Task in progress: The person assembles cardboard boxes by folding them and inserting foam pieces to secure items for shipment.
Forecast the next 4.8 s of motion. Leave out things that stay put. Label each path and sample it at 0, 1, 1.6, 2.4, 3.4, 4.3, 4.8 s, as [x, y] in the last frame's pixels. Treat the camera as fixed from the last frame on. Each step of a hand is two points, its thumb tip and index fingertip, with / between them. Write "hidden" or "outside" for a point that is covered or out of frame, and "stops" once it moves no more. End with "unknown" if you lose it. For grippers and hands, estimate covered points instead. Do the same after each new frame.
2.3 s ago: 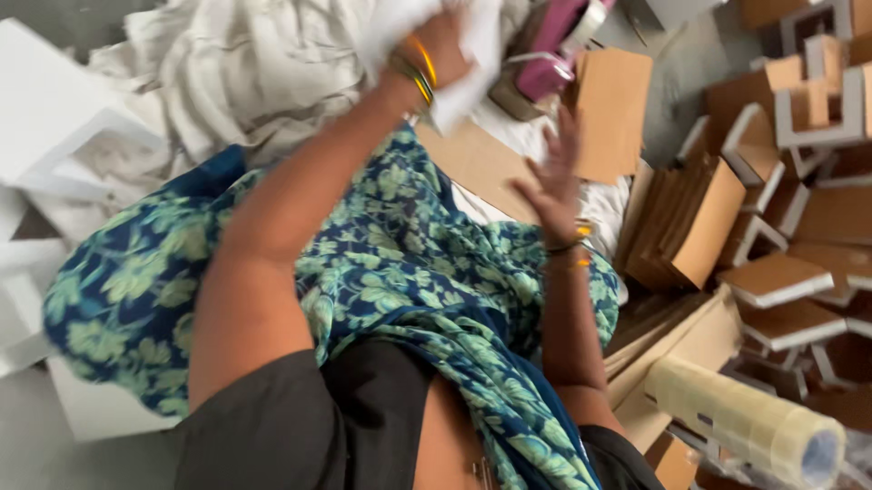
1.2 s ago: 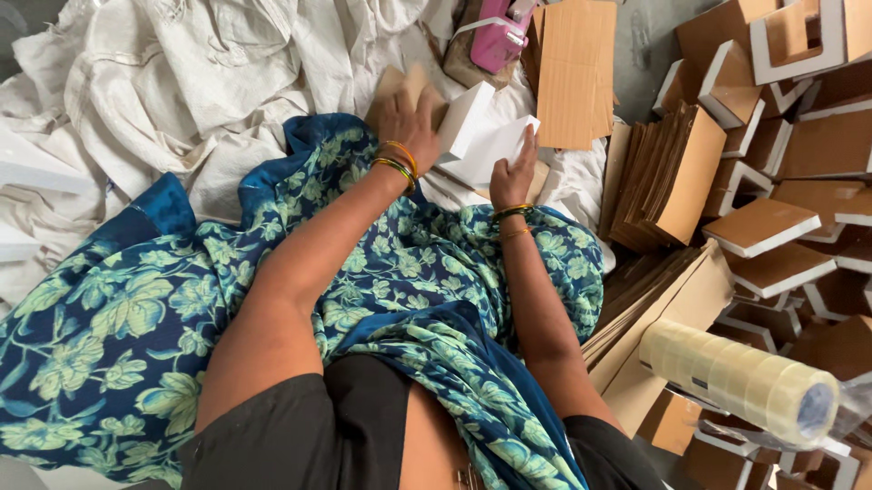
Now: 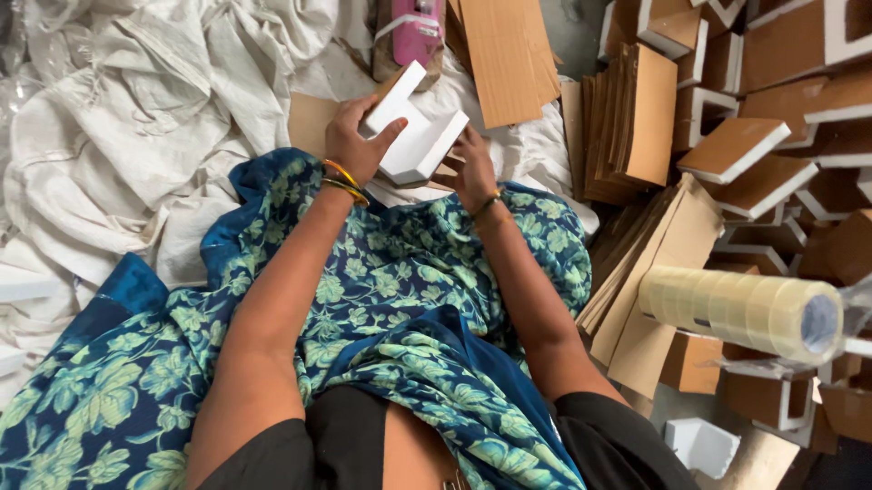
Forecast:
white U-shaped foam piece: [413, 129] [407, 134] [411, 133] [381, 165] [380, 154] [409, 140] [411, 142]
long brown cardboard strip: [416, 152] [396, 191] [396, 194] [390, 219] [382, 214] [401, 209] [401, 210]
short brown cardboard sheet: [507, 57] [507, 57] [506, 40] [415, 129] [430, 156] [410, 134] [415, 141]
left hand: [400, 124]/[376, 101] [405, 106]/[389, 78] [407, 104]/[382, 90] [406, 110]/[404, 97] [394, 126]/[398, 100] [398, 128]/[384, 98] [397, 139]/[375, 81]
right hand: [457, 141]/[449, 126] [444, 90]/[431, 77] [458, 128]/[488, 78] [417, 176]/[428, 139] [439, 142]/[437, 154] [430, 169]/[413, 156] [402, 177]/[414, 172]

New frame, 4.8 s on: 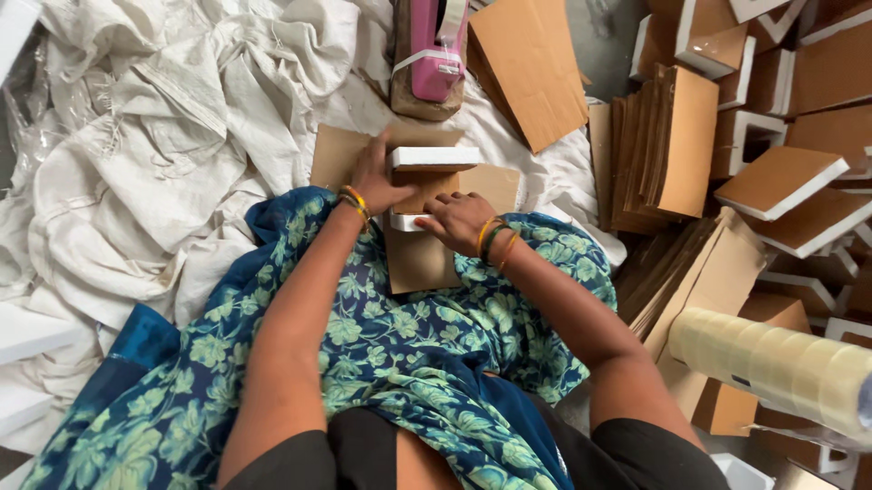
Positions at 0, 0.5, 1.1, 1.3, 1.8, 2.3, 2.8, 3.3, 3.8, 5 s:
white U-shaped foam piece: [428, 186] [433, 179] [420, 160] [418, 160] [419, 149] [421, 152] [425, 163] [433, 171] [427, 153] [432, 163]
long brown cardboard strip: [420, 252] [421, 243] [406, 226] [404, 225] [405, 219] [403, 219] [406, 227] [405, 231] [400, 219] [405, 228]
short brown cardboard sheet: [431, 188] [431, 184] [426, 163] [422, 163] [427, 153] [425, 154] [429, 167] [436, 174] [431, 154] [435, 163]
left hand: [415, 182]/[392, 129] [408, 169]/[413, 135] [418, 127]/[419, 104] [411, 119]/[417, 114] [424, 132]/[418, 105] [442, 129]/[418, 106] [442, 144]/[427, 120] [431, 147]/[437, 122] [435, 16]/[411, 40] [430, 91]/[411, 93]
right hand: [419, 223]/[431, 215] [472, 168]/[485, 121] [435, 143]/[435, 107] [472, 94]/[467, 71] [457, 132]/[452, 133] [451, 149]/[438, 153] [449, 103]/[443, 103] [466, 137]/[460, 107] [455, 140]/[449, 113] [457, 148]/[452, 122]

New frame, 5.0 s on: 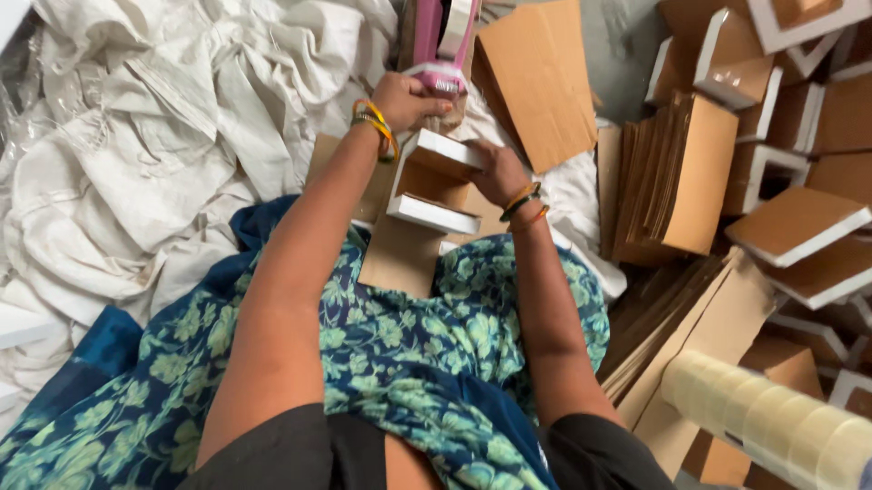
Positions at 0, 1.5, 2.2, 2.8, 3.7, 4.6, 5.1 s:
white U-shaped foam piece: [436, 182] [442, 199] [462, 236] [432, 181] [440, 170] [441, 171] [434, 183]
long brown cardboard strip: [403, 245] [378, 168] [464, 141] [424, 229] [437, 216] [435, 219] [430, 234]
short brown cardboard sheet: [439, 184] [471, 229] [451, 265] [432, 183] [435, 171] [438, 176] [428, 185]
left hand: [441, 110]/[422, 108] [438, 210]/[440, 165] [430, 199]/[429, 145] [432, 157]/[421, 133] [452, 39]/[429, 62] [432, 145]/[408, 86] [426, 142]/[419, 110]
right hand: [463, 169]/[460, 143] [487, 186]/[487, 157] [483, 211]/[484, 168] [451, 143]/[449, 138] [449, 149]/[451, 121] [454, 147]/[460, 120] [444, 162]/[442, 136]

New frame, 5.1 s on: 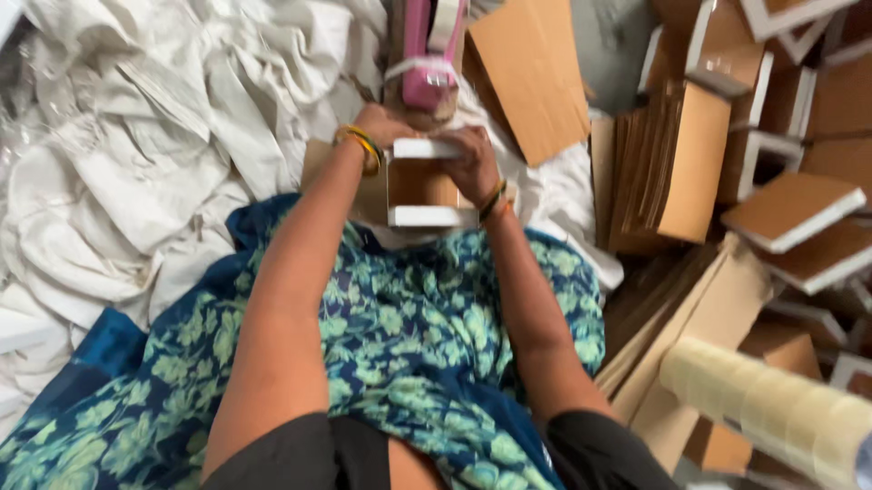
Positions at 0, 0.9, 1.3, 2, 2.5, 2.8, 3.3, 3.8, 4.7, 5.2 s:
white U-shaped foam piece: [428, 182] [417, 171] [414, 168] [411, 171] [421, 158] [438, 166] [446, 168] [452, 151] stops
long brown cardboard strip: [425, 233] [405, 214] [406, 211] [402, 215] [412, 171] [416, 199] [422, 185] [444, 161] [450, 160] [452, 158]
short brown cardboard sheet: [422, 184] [420, 172] [419, 174] [417, 175] [424, 161] [456, 187] [446, 180] [451, 156] [457, 161] [454, 167]
left hand: [420, 140]/[413, 109] [411, 131]/[417, 112] [437, 149]/[416, 118] [424, 147]/[419, 117] [412, 145]/[394, 124] [427, 172]/[395, 127] [423, 157]/[428, 114] [442, 131]/[428, 115] [440, 147]/[435, 122] [426, 139]/[431, 122]
right hand: [438, 161]/[435, 135] [462, 59]/[460, 64] [440, 158]/[439, 164] [444, 112]/[435, 116] [442, 164]/[438, 146] [464, 156]/[452, 125] [458, 55]/[460, 65] [455, 157]/[448, 155] [430, 151]/[430, 145] [440, 220]/[436, 207]

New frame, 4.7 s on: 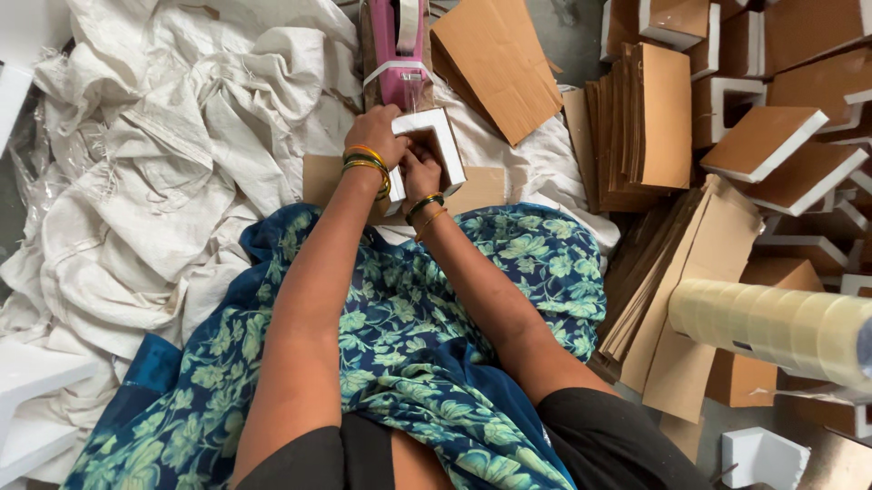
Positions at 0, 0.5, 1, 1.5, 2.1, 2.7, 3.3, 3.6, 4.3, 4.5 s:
white U-shaped foam piece: [425, 150] [424, 146] [424, 175] [445, 215] [460, 200] hidden hidden hidden hidden hidden
long brown cardboard strip: [422, 152] [422, 149] [422, 178] [433, 185] [476, 179] hidden hidden hidden hidden hidden
short brown cardboard sheet: [429, 152] [426, 158] [423, 190] [443, 228] [448, 202] hidden hidden hidden hidden hidden
white U-shaped foam piece: hidden hidden hidden hidden hidden [17, 128] [353, 170] [398, 207] [436, 189] [440, 185]
long brown cardboard strip: [403, 188] [403, 188] [403, 188] [403, 188] [403, 188] [403, 188] [436, 187] [418, 194] [405, 211] [396, 209]
left hand: [407, 142]/[398, 119] [393, 137]/[394, 120] [395, 159]/[398, 144] [422, 205]/[424, 189] [436, 167]/[436, 156] [108, 124]/[28, 90] [400, 163]/[398, 132] [451, 205]/[451, 179] [484, 251]/[475, 210] [408, 193]/[392, 179]
right hand: [404, 149]/[403, 144] [424, 211]/[418, 200] [415, 109]/[415, 111] [437, 170]/[436, 172] [468, 153]/[448, 167] [621, 188]/[607, 183] [511, 172]/[524, 173] [509, 164]/[508, 156] [471, 188]/[483, 162] [473, 184]/[486, 163]

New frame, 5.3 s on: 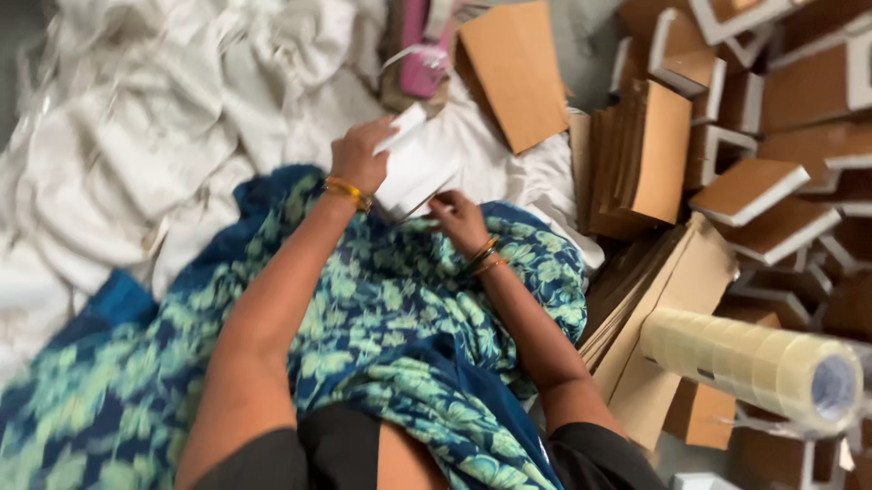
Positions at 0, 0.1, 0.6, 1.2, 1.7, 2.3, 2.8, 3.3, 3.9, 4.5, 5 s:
white U-shaped foam piece: [413, 166] [414, 165] [418, 164] [419, 166] [425, 169] [392, 190] [410, 170] [418, 176] [423, 165] [406, 143] [405, 146]
long brown cardboard strip: [417, 201] [416, 199] [416, 211] [415, 218] [412, 226] [394, 249] [402, 233] [407, 234] [418, 221] [396, 202] [387, 201]
short brown cardboard sheet: [515, 75] [515, 75] [515, 75] [522, 69] [549, 82] [430, 168] [423, 172] [413, 178] [418, 170] [408, 148] [406, 151]
left hand: [387, 152]/[400, 129] [388, 149]/[405, 129] [417, 136]/[408, 122] [417, 135]/[405, 126] [421, 136]/[408, 128] [398, 125]/[405, 113] [416, 155]/[403, 131] [400, 159]/[393, 131] [401, 159]/[389, 110] [403, 109]/[409, 97] [406, 121]/[413, 104]
right hand: [431, 200]/[431, 195] [426, 205]/[419, 201] [501, 134]/[499, 137] [481, 117]/[529, 67] [527, 116]/[562, 104] [426, 211]/[443, 171] [420, 213]/[424, 177] [438, 188]/[421, 188] [447, 150]/[439, 117] [461, 73]/[465, 57] [447, 126]/[444, 129]

